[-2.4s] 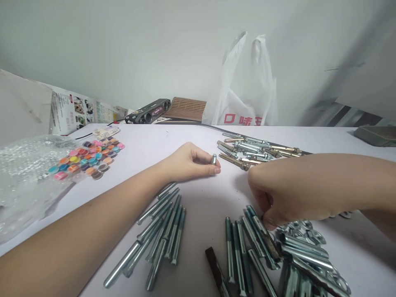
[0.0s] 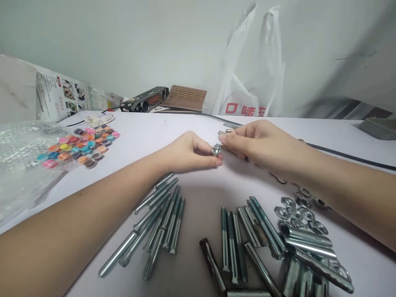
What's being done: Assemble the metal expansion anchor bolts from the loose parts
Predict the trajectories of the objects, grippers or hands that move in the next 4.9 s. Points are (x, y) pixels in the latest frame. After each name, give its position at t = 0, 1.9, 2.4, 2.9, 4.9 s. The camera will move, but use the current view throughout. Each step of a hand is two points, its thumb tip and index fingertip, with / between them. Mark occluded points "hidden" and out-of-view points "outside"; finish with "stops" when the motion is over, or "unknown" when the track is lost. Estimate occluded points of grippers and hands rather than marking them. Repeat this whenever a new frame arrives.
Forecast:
silver anchor bolt with sleeve: (217, 153) (217, 154) (209, 158) (215, 154) (215, 154)

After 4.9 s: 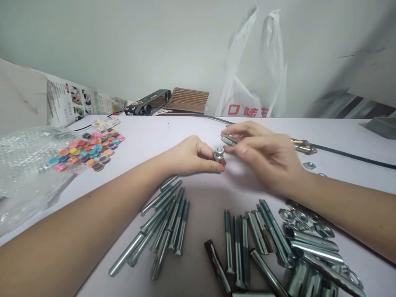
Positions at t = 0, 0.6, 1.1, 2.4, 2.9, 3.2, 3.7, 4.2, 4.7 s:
silver anchor bolt with sleeve: (219, 156) (219, 156) (219, 157) (237, 142) (254, 133) (252, 135) hidden hidden hidden
slotted metal expansion sleeve: (257, 232) (257, 232) (257, 232) (257, 232) (257, 232) (257, 232) (257, 232) (257, 232) (251, 207)
silver hex nut: (219, 151) (219, 153) (219, 153) (251, 148) hidden hidden hidden hidden hidden
left hand: (225, 170)/(221, 168) (226, 172)/(222, 168) (226, 172)/(219, 171) (224, 153)/(227, 146) (211, 129)/(212, 143) (213, 128)/(210, 145) (212, 129)/(204, 154) (215, 131)/(204, 156) (216, 134)/(204, 156)
right hand: (236, 152)/(230, 163) (249, 149)/(245, 169) (231, 160)/(230, 159) (227, 145)/(228, 151) (245, 124)/(262, 132) (251, 116)/(267, 133) (241, 199)/(284, 202) (253, 226)/(295, 233) (240, 210)/(272, 217)

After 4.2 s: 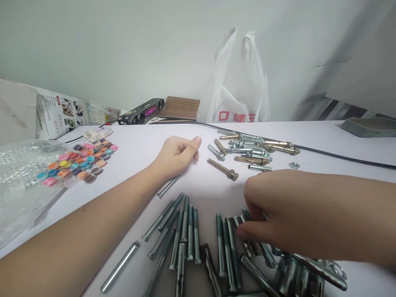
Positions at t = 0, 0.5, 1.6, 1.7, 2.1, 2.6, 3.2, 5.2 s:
slotted metal expansion sleeve: (245, 236) (240, 209) (222, 144) (221, 145) (217, 143) (223, 154) (216, 145) hidden
left hand: (204, 139)/(197, 162) (205, 141)/(197, 162) (217, 168)/(217, 166) (218, 169)/(217, 169) (217, 168)/(217, 169) (216, 170)/(215, 170) (218, 169)/(216, 170) (223, 166)/(222, 168)
right hand: (245, 227)/(282, 231) (232, 213)/(262, 218) (222, 137)/(221, 148) (222, 138)/(221, 148) (221, 146)/(216, 141) (219, 166)/(222, 170) (215, 158)/(209, 146) unknown

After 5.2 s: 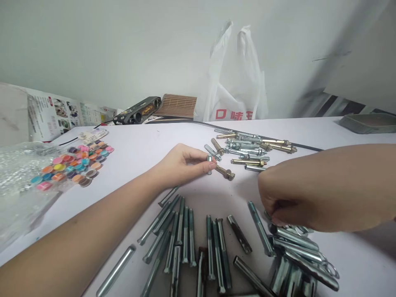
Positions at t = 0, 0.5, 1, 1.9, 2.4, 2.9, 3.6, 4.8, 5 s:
thin silver lock washer: hidden hidden hidden (271, 182) (271, 182) (268, 182) (256, 173) (208, 162) (208, 161)
left hand: (218, 168)/(218, 169) (218, 168)/(215, 171) (217, 171)/(214, 174) (218, 169)/(214, 171) (218, 168)/(213, 173) (218, 169)/(214, 173) (219, 170)/(217, 170) (216, 177)/(217, 170) (216, 177)/(216, 170)

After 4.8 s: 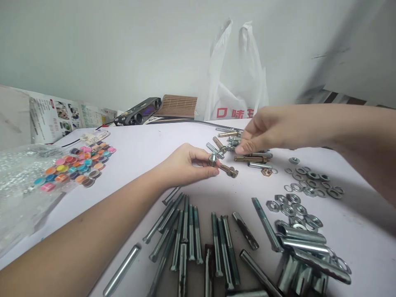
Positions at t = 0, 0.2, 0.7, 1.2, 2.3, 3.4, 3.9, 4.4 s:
silver hex nut: (280, 200) (280, 200) (280, 201) (234, 163) (213, 158) stops
right hand: (237, 153)/(258, 156) (268, 171)/(295, 166) (290, 200)/(302, 191) (243, 170)/(260, 170) (221, 162)/(216, 162) (221, 143)/(241, 164) (222, 154)/(216, 150) (226, 157)/(226, 169)

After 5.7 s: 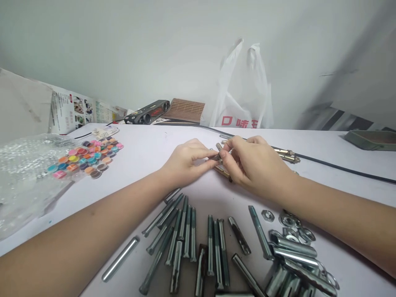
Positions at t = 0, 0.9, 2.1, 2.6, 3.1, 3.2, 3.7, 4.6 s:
silver flared bolt: (220, 157) (237, 146) hidden hidden hidden hidden hidden hidden
tarnished slotted expansion sleeve: (239, 236) (239, 236) (239, 236) (239, 236) (247, 236) (248, 236) (222, 157) (220, 151)
silver flared bolt: (173, 195) (173, 195) (173, 195) (173, 195) (208, 169) (210, 169) (210, 163) (213, 163)
brass-colored anchor bolt: (222, 172) (222, 172) (238, 146) hidden hidden hidden hidden hidden
left hand: (218, 163)/(221, 157) (214, 151)/(213, 160) (213, 154)/(212, 148) (197, 180)/(181, 180) (213, 160)/(210, 163) (217, 159)/(213, 161) (215, 170)/(212, 164) (216, 173)/(220, 171)
right hand: (224, 155)/(227, 156) (240, 134)/(244, 135) (239, 145)/(247, 149) (222, 187)/(236, 193) unknown

